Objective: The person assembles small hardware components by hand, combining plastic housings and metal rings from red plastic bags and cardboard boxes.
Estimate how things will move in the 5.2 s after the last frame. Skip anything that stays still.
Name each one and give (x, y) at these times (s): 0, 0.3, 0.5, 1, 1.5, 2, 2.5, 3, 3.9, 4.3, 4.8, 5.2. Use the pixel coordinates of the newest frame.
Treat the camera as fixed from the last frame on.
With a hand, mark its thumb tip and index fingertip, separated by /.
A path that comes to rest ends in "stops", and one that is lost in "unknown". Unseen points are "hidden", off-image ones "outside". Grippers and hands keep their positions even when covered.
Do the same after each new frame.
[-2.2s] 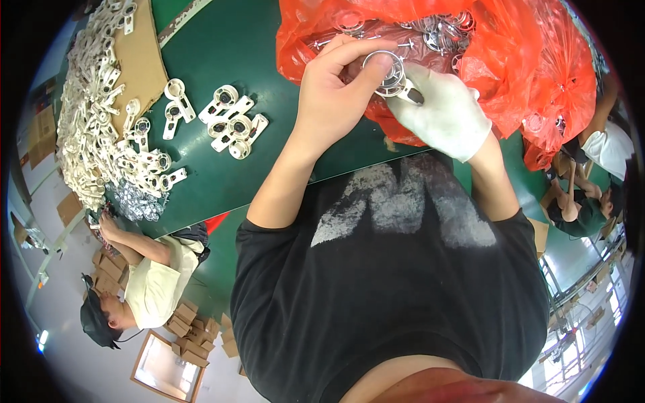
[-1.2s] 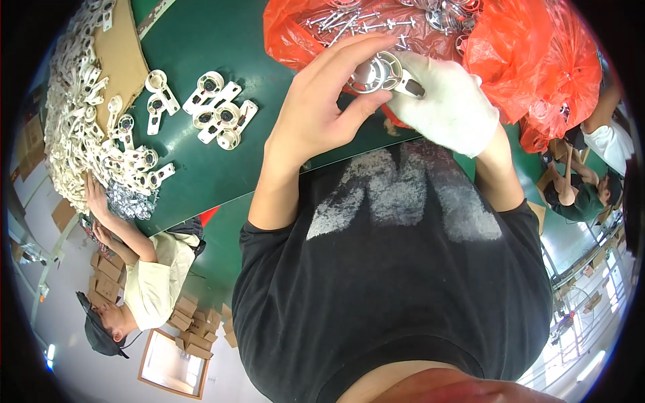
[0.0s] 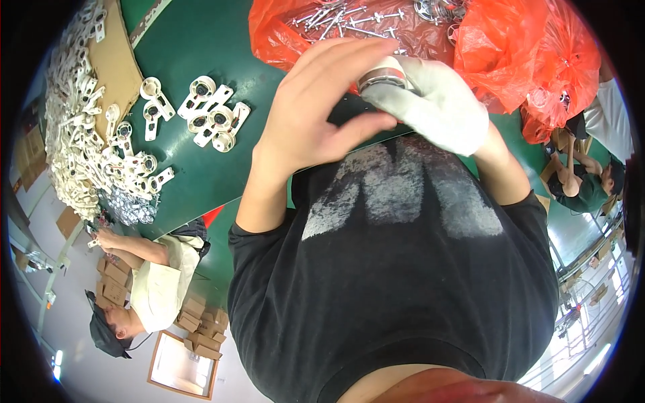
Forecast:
cream plastic housing: (385, 71) (382, 79) (369, 78) hidden hidden hidden hidden hidden hidden hidden hidden hidden
chrome metal ring: (381, 82) (371, 88) (362, 88) hidden hidden hidden hidden hidden hidden hidden hidden hidden
cream plastic housing: (151, 118) (151, 118) (151, 118) (151, 118) (151, 118) (151, 118) (381, 41) (439, 55) (412, 67) (426, 76) (398, 84) (404, 81)
cream plastic housing: (155, 96) (155, 96) (155, 96) (155, 96) (134, 102) (97, 110) (97, 110) (97, 110) hidden hidden hidden hidden
chrome metal ring: hidden hidden hidden hidden hidden hidden hidden hidden (390, 59) (401, 78) (384, 94) (401, 92)
left hand: (388, 111)/(394, 51) (392, 101)/(396, 61) (369, 90)/(377, 63) (149, 62)/(140, 73) (127, 89)/(130, 89) (151, 105)/(143, 92) (377, 49)/(336, 37) outside (389, 84)/(394, 37) (395, 85)/(405, 47) (406, 108)/(414, 62) (408, 108)/(423, 72)
right hand: (364, 96)/(374, 96) (365, 98)/(381, 73) (366, 111)/(372, 74) (386, 93)/(376, 69) (389, 92)/(376, 73) (388, 94)/(376, 72) (393, 65)/(406, 21) (421, 75)/(433, 54) (407, 72)/(413, 59) (398, 97)/(398, 95) (379, 105)/(401, 82) (397, 99)/(393, 74)

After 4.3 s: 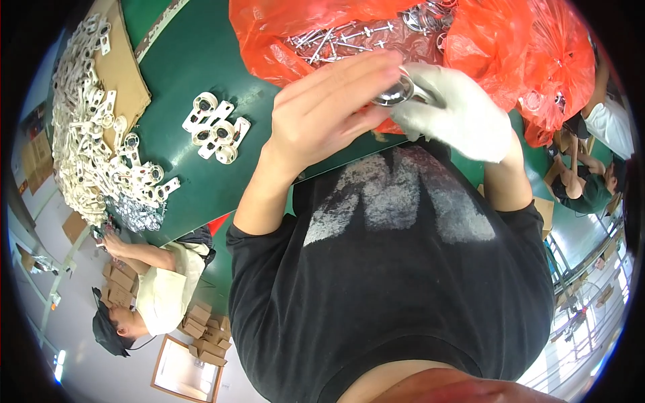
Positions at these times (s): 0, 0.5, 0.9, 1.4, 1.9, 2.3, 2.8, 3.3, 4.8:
cream plastic housing: (413, 90) (388, 98) (389, 96) (200, 16) hidden hidden hidden hidden hidden
chrome metal ring: (392, 92) (377, 107) (394, 104) (170, 27) hidden hidden hidden hidden hidden
cream plastic housing: (202, 109) (202, 109) (202, 109) (202, 109) (202, 109) (172, 90) (485, 66) (465, 58) (408, 94)
chrome metal ring: hidden hidden hidden hidden hidden hidden hidden (372, 15) (387, 86)
left hand: (387, 98)/(393, 62) (396, 121)/(403, 76) (400, 120)/(412, 85) (162, 24)/(174, 21) (213, 65)/(201, 41) (189, 82)/(165, 83) (421, 45)/(419, 21) (368, 15)/(360, 10) (379, 109)/(404, 60)
right hand: (388, 111)/(391, 107) (374, 117)/(395, 94) (391, 111)/(386, 87) (380, 104)/(373, 70) (383, 104)/(377, 84) (368, 119)/(357, 84) (467, 74)/(476, 59) (452, 66)/(459, 51) (394, 112)/(390, 109)

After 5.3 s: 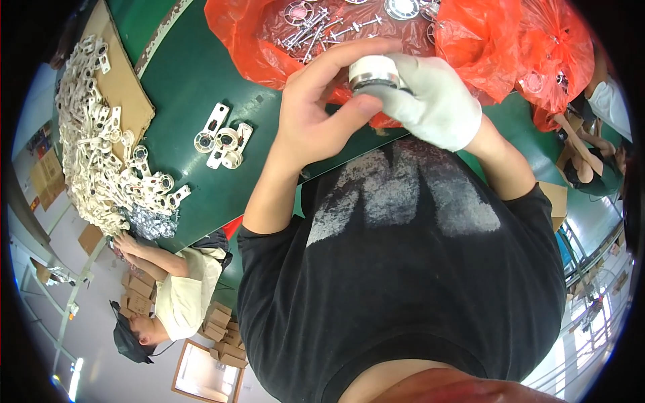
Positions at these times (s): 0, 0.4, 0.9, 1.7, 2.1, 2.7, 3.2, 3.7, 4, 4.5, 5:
chrome metal ring: (375, 83) (362, 88) hidden hidden hidden hidden hidden hidden hidden hidden hidden
cream plastic housing: (211, 132) (211, 132) (211, 132) (216, 105) (400, 64) (398, 54) (396, 62) (392, 66) (393, 70) (382, 74) (364, 81)
chrome metal ring: (298, 13) (298, 13) (298, 13) (298, 13) (296, 14) (340, 21) (374, 54) (371, 59) (369, 62) (383, 88) (357, 92)
left hand: (378, 96)/(381, 43) (376, 92)/(378, 62) (114, 34)/(121, 25) (188, 115)/(186, 105) (297, 16)/(285, 6) (330, 33)/(321, 26) (373, 76)/(364, 61) (378, 78)/(362, 34) (380, 80)/(357, 36) (403, 120)/(386, 55) (367, 93)/(373, 67)
right hand: (361, 92)/(357, 80) (356, 96)/(356, 78) (384, 99)/(375, 76) (353, 113)/(341, 74) (396, 75)/(403, 51) (402, 63)/(403, 41) (394, 66)/(400, 52) (390, 75)/(392, 48) (388, 77)/(387, 47) (368, 97)/(369, 96) (358, 101)/(371, 86)

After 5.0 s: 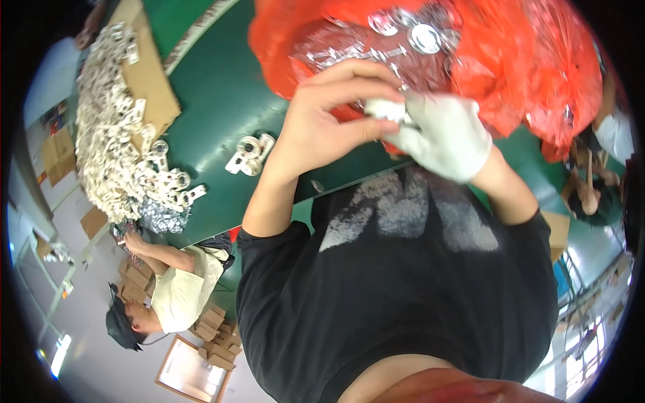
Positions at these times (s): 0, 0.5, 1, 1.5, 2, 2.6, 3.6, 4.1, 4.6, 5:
cream plastic housing: (245, 151) (245, 151) (249, 148) (421, 91) (500, 87) (428, 113) (403, 124) (203, 29) hidden hidden
chrome metal ring: (424, 38) (424, 38) (424, 38) (424, 38) (422, 38) (408, 105) (401, 132) (185, 39) hidden hidden
cream plastic housing: (257, 158) (257, 158) (257, 158) (257, 158) (257, 158) (257, 158) (257, 158) (257, 158) (257, 158) (349, 153)
left hand: (391, 122)/(399, 99) (158, 24)/(163, 13) (266, 157)/(249, 133) (423, 109)/(407, 77) (430, 50)/(415, 21) (399, 125)/(416, 78) (412, 141)/(423, 110) (171, 35)/(185, 31) (258, 155)/(233, 131) (352, 166)/(346, 150)
right hand: (381, 127)/(393, 114) (399, 133)/(396, 113) (392, 138)/(386, 120) (409, 106)/(418, 75) (485, 109)/(475, 87) (425, 134)/(416, 122) (396, 138)/(385, 115) (407, 141)/(400, 108) (409, 132)/(398, 111) (385, 126)/(352, 118)

